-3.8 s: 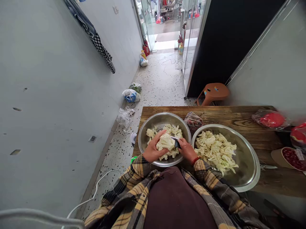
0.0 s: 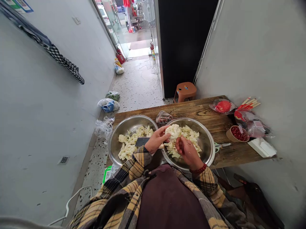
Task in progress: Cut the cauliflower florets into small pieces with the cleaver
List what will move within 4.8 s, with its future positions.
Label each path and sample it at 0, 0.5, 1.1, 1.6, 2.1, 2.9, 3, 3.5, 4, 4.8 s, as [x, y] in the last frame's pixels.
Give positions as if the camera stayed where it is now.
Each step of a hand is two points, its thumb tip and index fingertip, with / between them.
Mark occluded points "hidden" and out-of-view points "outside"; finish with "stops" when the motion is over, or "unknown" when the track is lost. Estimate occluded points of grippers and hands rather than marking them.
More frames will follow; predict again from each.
large cauliflower floret: [173, 132] [147, 138] [144, 141] [155, 141] [158, 139] [161, 140] [159, 140] stops
left hand: [171, 135]/[172, 127] [145, 139]/[146, 132] [148, 145]/[144, 134] [156, 147]/[154, 134] [159, 146]/[156, 132] [162, 145]/[159, 136] [161, 144]/[158, 136] [157, 141]/[157, 132] [160, 143]/[158, 135] [157, 141]/[158, 137]
right hand: [180, 136]/[176, 143] [154, 139]/[152, 139] [147, 142]/[146, 141] [167, 135]/[165, 137] [177, 140]/[176, 137] unknown

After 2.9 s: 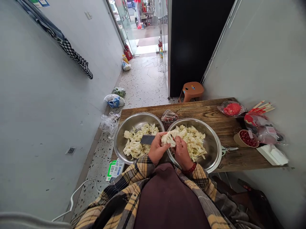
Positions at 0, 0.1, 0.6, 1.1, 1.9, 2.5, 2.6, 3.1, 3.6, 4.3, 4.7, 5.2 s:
dark-bladed cleaver: [148, 140] [148, 140] [148, 140] [148, 140] [148, 140] [148, 140] [148, 140] [148, 140] [148, 140] [161, 137] [195, 137] [183, 143]
large cauliflower floret: [169, 138] [167, 138] [166, 137] [166, 136] [165, 137] [167, 138] [167, 144] [163, 138] [157, 138] [148, 137] [163, 134] [168, 133]
left hand: [171, 144]/[167, 134] [169, 143]/[166, 134] [166, 139]/[165, 130] [168, 142]/[166, 133] [165, 139]/[165, 136] [167, 143]/[168, 139] [167, 143]/[168, 139] [163, 137]/[164, 133] [158, 140]/[158, 132] [146, 136]/[147, 133] [165, 136]/[164, 129] [170, 136]/[170, 129]

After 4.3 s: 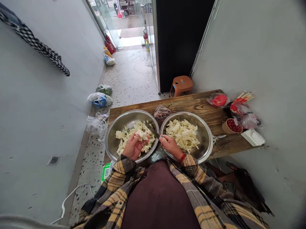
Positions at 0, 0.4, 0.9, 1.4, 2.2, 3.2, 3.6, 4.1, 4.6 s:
dark-bladed cleaver: [155, 134] [200, 128] [200, 132] [197, 126] [190, 125] [183, 133] [184, 129] [190, 125] [181, 131]
large cauliflower floret: [142, 135] [158, 130] [163, 129] [163, 128] [163, 131] [166, 134] [166, 136] [174, 133] [162, 136]
left hand: [140, 135]/[140, 132] [160, 133]/[158, 125] [165, 132]/[164, 125] [165, 130]/[164, 123] [169, 133]/[167, 126] [170, 135]/[168, 131] [171, 138]/[168, 132] [173, 135]/[171, 130] [168, 137]/[166, 133]
right hand: [160, 138]/[158, 136] [184, 140]/[182, 142] [180, 144]/[178, 150] [180, 143]/[178, 147] [175, 143]/[171, 134] [174, 145]/[169, 134] [175, 143]/[170, 141] [185, 139]/[185, 146] [189, 139]/[191, 147]

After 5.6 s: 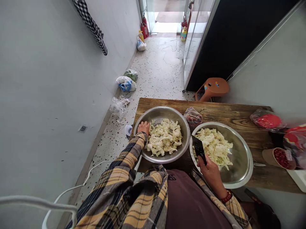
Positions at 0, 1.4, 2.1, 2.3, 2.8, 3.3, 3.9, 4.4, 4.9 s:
dark-bladed cleaver: [199, 149] [155, 148] [183, 131] [180, 127] [177, 127] [183, 121] [181, 126] [169, 144] [172, 151]
long-stemmed cauliflower floret: [148, 130] [149, 158] [158, 147] [162, 148] [163, 162] [157, 151] [157, 146] [155, 145] [156, 151]
left hand: [149, 130]/[151, 127] [156, 144]/[159, 140] [163, 151]/[162, 143] [167, 152]/[166, 145] [167, 163]/[169, 159] [162, 155]/[163, 141] [162, 151]/[163, 139] [162, 150]/[162, 143] [164, 156]/[163, 150]
right hand: [199, 158]/[198, 162] [167, 153]/[159, 143] [181, 142]/[180, 147] [169, 145]/[171, 138] [172, 139]/[173, 136] [176, 132]/[172, 126] [170, 139]/[169, 144] [170, 152]/[163, 145] [170, 156]/[166, 155]

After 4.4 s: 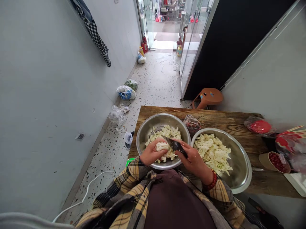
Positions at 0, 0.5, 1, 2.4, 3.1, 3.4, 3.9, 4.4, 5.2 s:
dark-bladed cleaver: [175, 146] [178, 152] [192, 135] [197, 150] [195, 152] [194, 146] [202, 140] [228, 148] [215, 154]
long-stemmed cauliflower floret: [163, 146] [164, 151] [165, 144] [178, 141] [182, 145] [182, 147] [186, 149] [194, 145] [200, 145]
left hand: [169, 152]/[167, 146] [170, 157]/[169, 152] [173, 151]/[171, 144] [180, 144]/[178, 137] [187, 148]/[185, 140] [187, 149]/[183, 138] [188, 151]/[186, 141] [198, 147]/[196, 142] [206, 147]/[204, 144]
right hand: [177, 153]/[170, 147] [176, 157]/[172, 157] [185, 140]/[183, 146] [195, 153]/[191, 148] [195, 156]/[189, 147] [194, 152]/[190, 148] [201, 146]/[198, 151] [225, 155]/[222, 156] [216, 158]/[209, 149]

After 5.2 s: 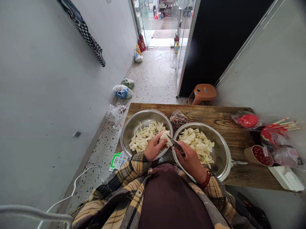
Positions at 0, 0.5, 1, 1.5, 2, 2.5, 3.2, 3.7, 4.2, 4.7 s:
dark-bladed cleaver: [176, 146] [182, 139] [188, 139] [210, 144] [195, 145] [194, 147] [189, 143] [186, 145] [186, 152] [211, 144]
long-stemmed cauliflower floret: [165, 137] [168, 137] [169, 142] [172, 140] [175, 138] [175, 140] [175, 141] [178, 140] [177, 144] [186, 138]
left hand: [168, 140]/[171, 137] [169, 140]/[171, 134] [170, 143]/[172, 135] [171, 142]/[174, 132] [174, 141]/[174, 133] [174, 143]/[174, 135] [175, 143]/[176, 135] [178, 146]/[178, 134] [184, 151]/[180, 142] [187, 141]/[184, 135]
right hand: [176, 150]/[171, 141] [177, 145]/[177, 150] [186, 144]/[184, 149] [206, 149]/[205, 152] [190, 152]/[185, 154] [188, 153]/[184, 156] [185, 151]/[184, 155] [185, 151]/[181, 145] [186, 153]/[180, 145] [208, 150]/[207, 147]

